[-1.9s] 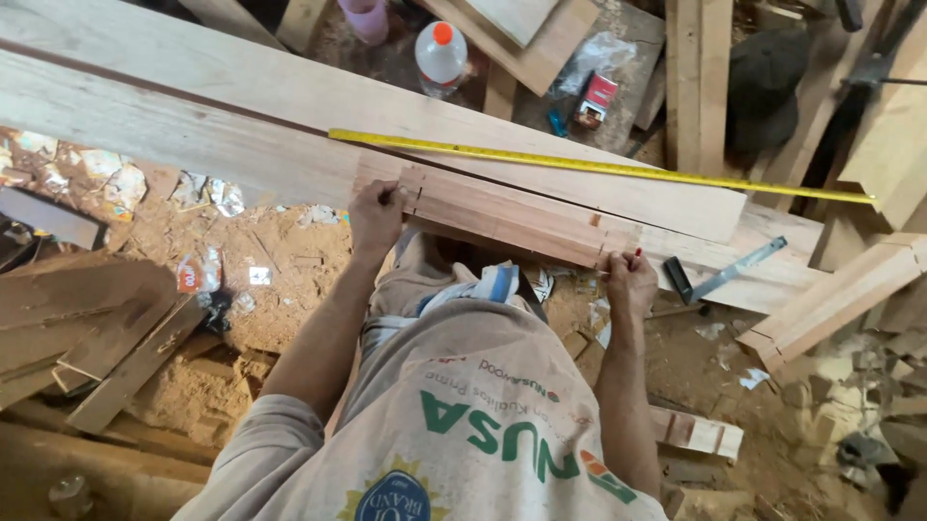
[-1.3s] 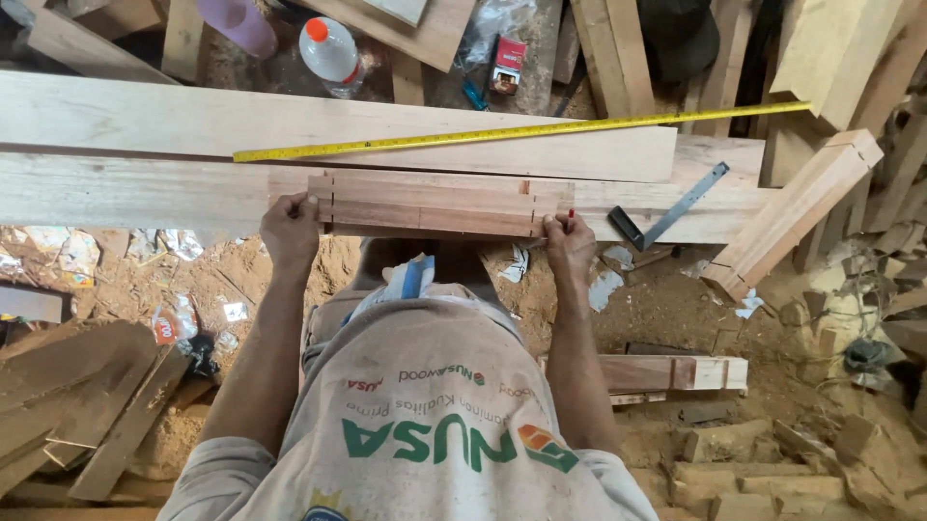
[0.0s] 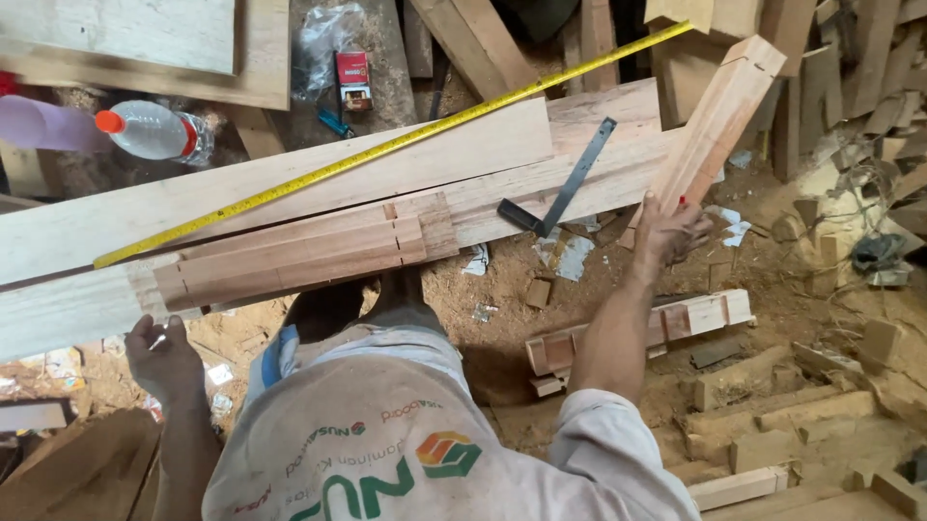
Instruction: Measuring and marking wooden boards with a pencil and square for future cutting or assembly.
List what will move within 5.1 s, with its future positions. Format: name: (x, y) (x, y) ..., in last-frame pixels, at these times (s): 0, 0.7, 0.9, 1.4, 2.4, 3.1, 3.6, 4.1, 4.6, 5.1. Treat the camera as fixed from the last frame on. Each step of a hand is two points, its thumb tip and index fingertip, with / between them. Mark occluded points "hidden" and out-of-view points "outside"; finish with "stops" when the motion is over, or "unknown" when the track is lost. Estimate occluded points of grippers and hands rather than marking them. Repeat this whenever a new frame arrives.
notched reddish wooden rail: (716, 137) (714, 172) (713, 172) (710, 200) (308, 275) (310, 268) (316, 260) (327, 263) (296, 266) (294, 263)
left hand: (171, 322)/(148, 317) (206, 321)/(175, 315) (204, 323)/(172, 317) (169, 297)/(125, 291) (296, 219)/(302, 211) (300, 221)/(301, 212) (295, 218)/(299, 210) (304, 219)/(306, 210) (272, 222)/(274, 213) (267, 222)/(271, 211)
right hand: (651, 192)/(677, 204) (655, 199)/(696, 192) (647, 203)/(683, 193) (666, 208)/(694, 198) (345, 337)/(355, 315) (331, 300)/(337, 286) (337, 296)/(343, 284) (341, 297)/(347, 285) (305, 305)/(316, 283) (303, 308)/(316, 285)

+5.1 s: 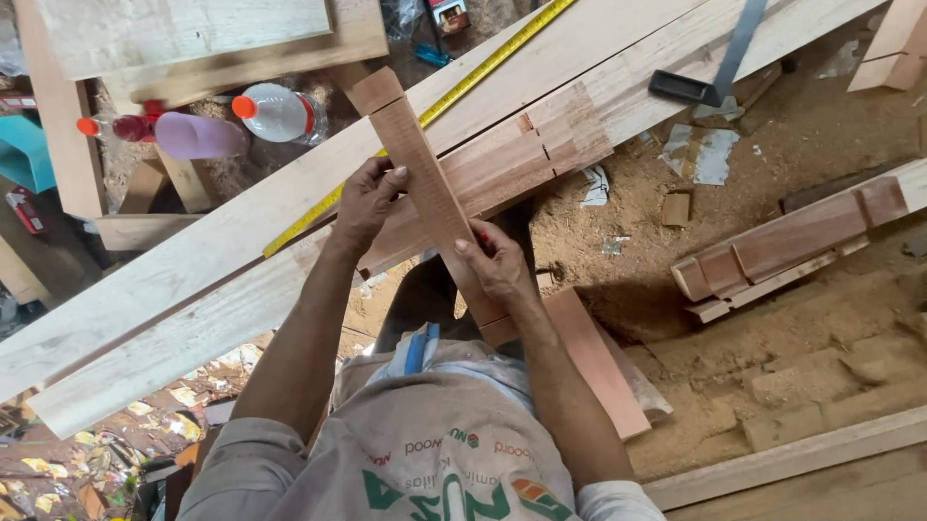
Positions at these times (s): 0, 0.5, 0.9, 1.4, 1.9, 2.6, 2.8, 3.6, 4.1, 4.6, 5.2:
notched reddish wooden rail: (436, 207) (433, 216) (444, 222) (503, 170) (645, 72) (603, 88) stops
steel try square with black handle: (731, 58) (731, 58) (731, 58) (731, 58) (731, 58) (707, 63) (706, 64) (798, 131) (570, 150) (551, 170) (591, 155)
wooden rail with marked ends: (471, 185) (471, 185) (471, 185) (471, 185) (469, 204) (440, 220) (436, 219) (437, 213) (465, 203) (469, 203) (456, 203)
yellow measuring tape: (478, 75) (478, 75) (478, 75) (478, 75) (542, 66) outside stops
left hand: (406, 169)/(405, 160) (405, 174)/(401, 166) (411, 180)/(408, 174) (270, 251)/(250, 241) (340, 262)/(296, 253) (445, 250)/(409, 201) (443, 251)/(411, 202) (304, 303)/(273, 299) (324, 285)/(318, 282) (330, 280)/(328, 276) (329, 271)/(326, 271)
right hand: (457, 247)/(462, 224) (452, 253)/(456, 231) (462, 250)/(466, 235) (521, 209)/(535, 186) (634, 132)/(656, 120) (663, 112)/(699, 118) (665, 110)/(696, 126) (768, 161)/(755, 136) (593, 203)/(586, 215) (582, 213)/(571, 216) (609, 186)/(592, 204)

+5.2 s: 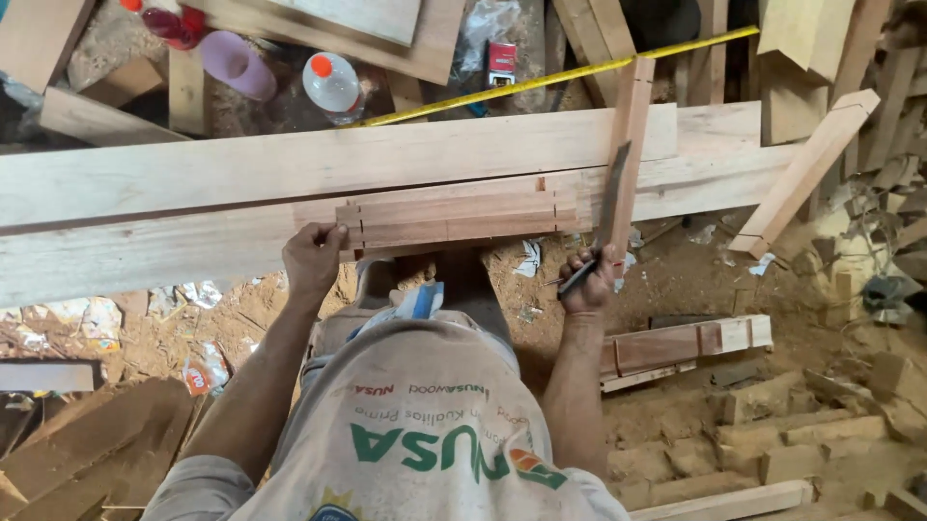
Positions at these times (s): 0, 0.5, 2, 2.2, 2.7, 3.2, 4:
steel try square with black handle: (608, 214) (522, 224) (525, 224) (524, 222) stops
right hand: (614, 243)/(597, 253) (563, 212)/(570, 207) (576, 209)/(584, 208) stops

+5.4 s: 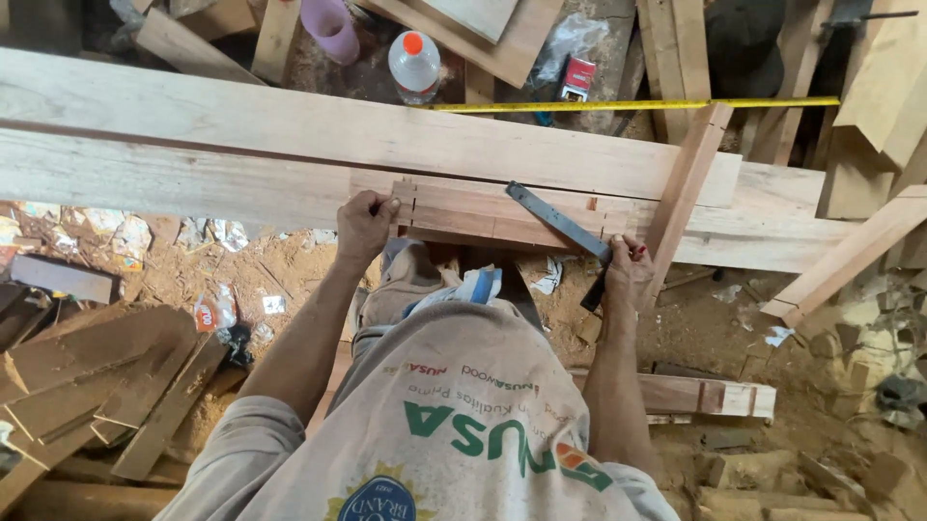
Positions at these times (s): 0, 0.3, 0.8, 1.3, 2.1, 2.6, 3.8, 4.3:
steel try square with black handle: (571, 232) (562, 233) (554, 233) (549, 250) (524, 282) (529, 268) (561, 244) (561, 245)
left hand: (398, 202)/(391, 206) (388, 207)/(382, 210) (376, 202)/(371, 203) (378, 204)/(372, 203) (381, 206)/(375, 205) (374, 204)/(370, 204) (379, 210)/(378, 207) (382, 213)/(380, 211)
right hand: (618, 235)/(622, 237) (611, 239)/(613, 240) (606, 236)/(609, 234) (599, 247)/(611, 235) (564, 262)/(577, 236) (585, 250)/(581, 252) (610, 234)/(608, 241) (614, 236)/(612, 246)

